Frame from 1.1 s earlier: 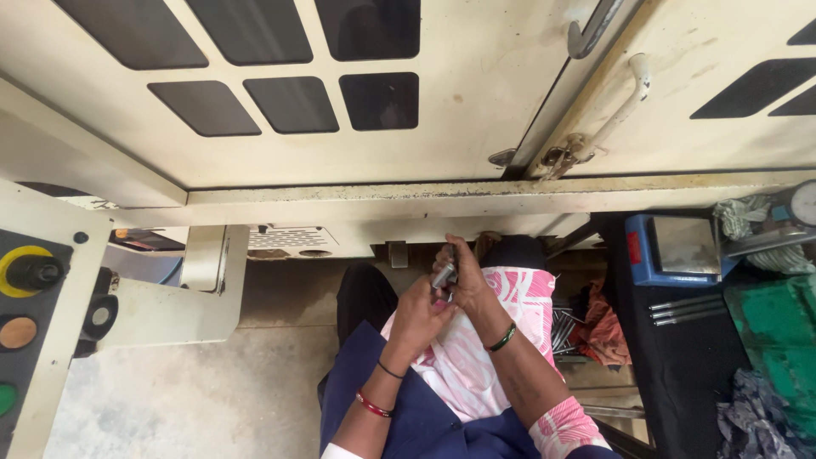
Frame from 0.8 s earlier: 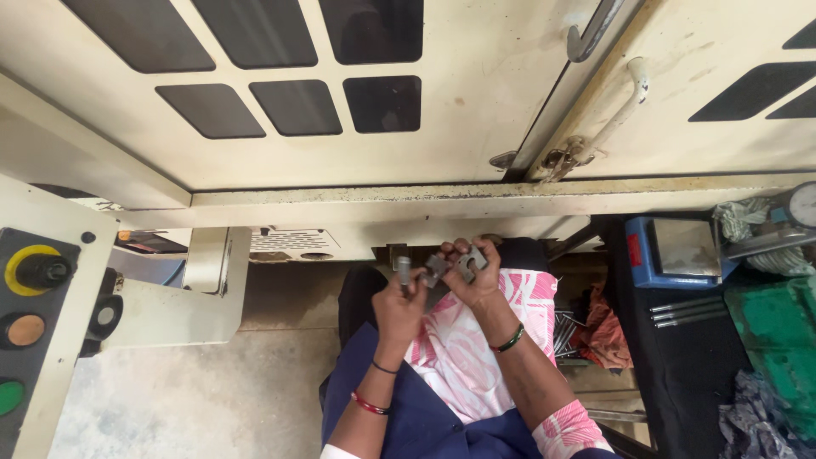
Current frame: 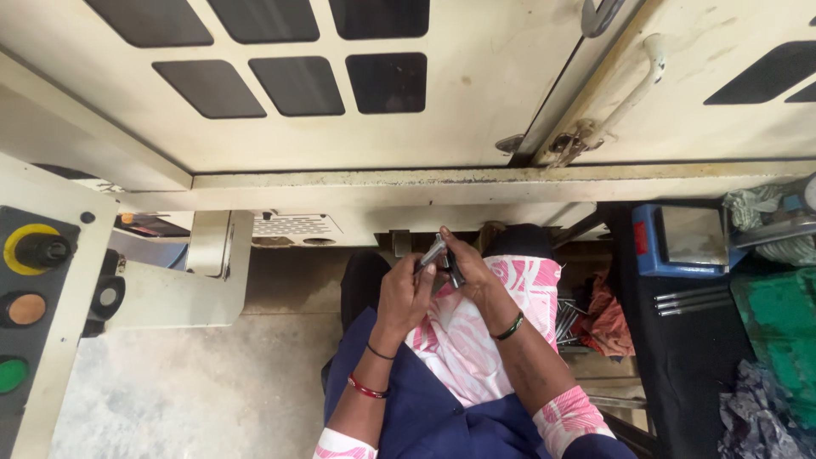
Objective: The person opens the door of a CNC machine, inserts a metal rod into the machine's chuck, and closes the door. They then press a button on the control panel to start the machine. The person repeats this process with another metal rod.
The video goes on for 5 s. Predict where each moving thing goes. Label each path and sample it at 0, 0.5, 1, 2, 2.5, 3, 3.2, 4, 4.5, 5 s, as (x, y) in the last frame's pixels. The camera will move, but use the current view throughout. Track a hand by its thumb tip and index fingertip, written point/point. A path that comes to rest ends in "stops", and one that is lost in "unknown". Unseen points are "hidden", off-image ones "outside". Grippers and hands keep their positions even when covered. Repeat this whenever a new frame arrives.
shiny metal rod: (430, 256) (435, 259) (437, 259) (442, 273) (522, 339) (466, 295) (473, 292) (635, 309) (749, 283) (728, 248)
flat metal snap gauges: (450, 266) (450, 273) (453, 275) (449, 282) (512, 326) (707, 381) (721, 366) (713, 381) stops
left hand: (433, 265)/(427, 261) (433, 269)/(426, 256) (432, 271)/(426, 260) (443, 290)/(430, 278) (533, 357)/(509, 346) (495, 305)/(467, 318) (497, 306)/(484, 314) (632, 128)/(609, 44) outside outside
right hand: (445, 228)/(442, 250) (440, 235)/(438, 254) (439, 239)/(435, 259) (432, 251)/(431, 273) (519, 307)/(512, 329) (709, 364)/(707, 386) (698, 350)/(740, 364) (636, 307)/(630, 302) (710, 276)/(734, 275) (694, 253)/(715, 248)

